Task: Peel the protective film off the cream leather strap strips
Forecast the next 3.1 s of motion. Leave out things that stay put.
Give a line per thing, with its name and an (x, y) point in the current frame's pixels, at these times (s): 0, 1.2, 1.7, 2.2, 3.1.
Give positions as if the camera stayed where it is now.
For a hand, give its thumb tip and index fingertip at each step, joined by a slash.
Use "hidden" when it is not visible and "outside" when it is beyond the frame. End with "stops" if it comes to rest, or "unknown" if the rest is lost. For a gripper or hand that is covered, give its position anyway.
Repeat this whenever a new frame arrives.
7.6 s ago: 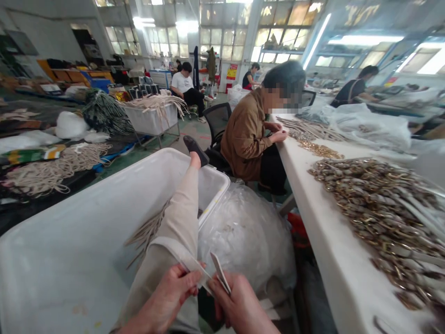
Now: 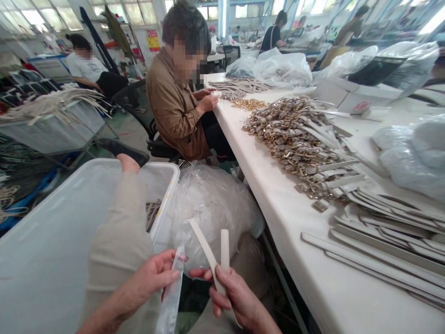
cream leather strap: (209, 257) (207, 217) (217, 225) (208, 250) (160, 291)
cream leather strap: (225, 258) (221, 221) (230, 228) (224, 252) (183, 296)
clear plastic film sleeve: (172, 292) (184, 306) (114, 287) (49, 269) (88, 273)
left hand: (183, 271)/(189, 263) (187, 322)/(195, 307) unknown
right hand: (215, 265)/(203, 278) (208, 223)/(200, 226) (218, 230)/(209, 231) (211, 258)/(202, 268) (169, 302)/(179, 329)

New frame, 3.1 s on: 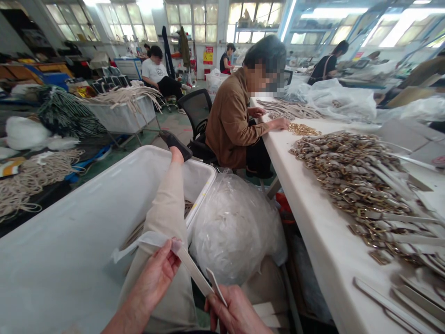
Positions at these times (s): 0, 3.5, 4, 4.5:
clear plastic film sleeve: (147, 238) hidden (160, 251) (168, 257)

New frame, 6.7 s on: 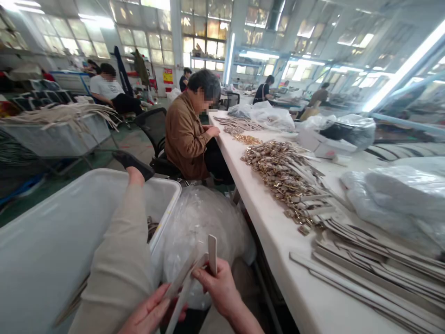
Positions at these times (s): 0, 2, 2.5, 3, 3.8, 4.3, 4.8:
cream leather strap: (179, 283) hidden outside (77, 267) hidden hidden hidden
cream leather strap: (213, 261) hidden hidden (250, 299) (245, 285) (247, 284) (228, 267)
clear plastic film sleeve: (175, 292) hidden outside (80, 258) hidden hidden hidden
clear plastic film sleeve: hidden hidden hidden hidden hidden (185, 233) (193, 243)

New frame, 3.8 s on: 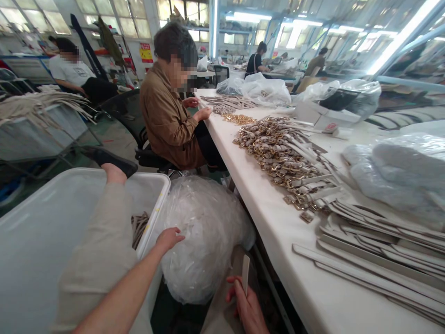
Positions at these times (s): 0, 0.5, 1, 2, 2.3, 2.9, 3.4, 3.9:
cream leather strap: (245, 278) (247, 277) (224, 267) (209, 247) (203, 246) (207, 237) (217, 239) (200, 297)
clear plastic film sleeve: hidden (176, 231) (180, 249) (194, 275) (193, 273) (199, 298) (193, 276) (182, 265)
left hand: (183, 237)/(178, 236) (181, 221)/(178, 231) (182, 245)/(183, 249) (200, 285)/(200, 283) (201, 285)/(201, 281) (203, 310)/(204, 306) (200, 295)/(196, 299) (188, 267)/(185, 269)
right hand: (236, 279)/(226, 282) (240, 277)/(228, 279) (211, 270)/(201, 267) (197, 257)/(195, 269) (195, 256)/(190, 264) (198, 246)/(194, 254) (205, 246)/(198, 256) (190, 322)/outside

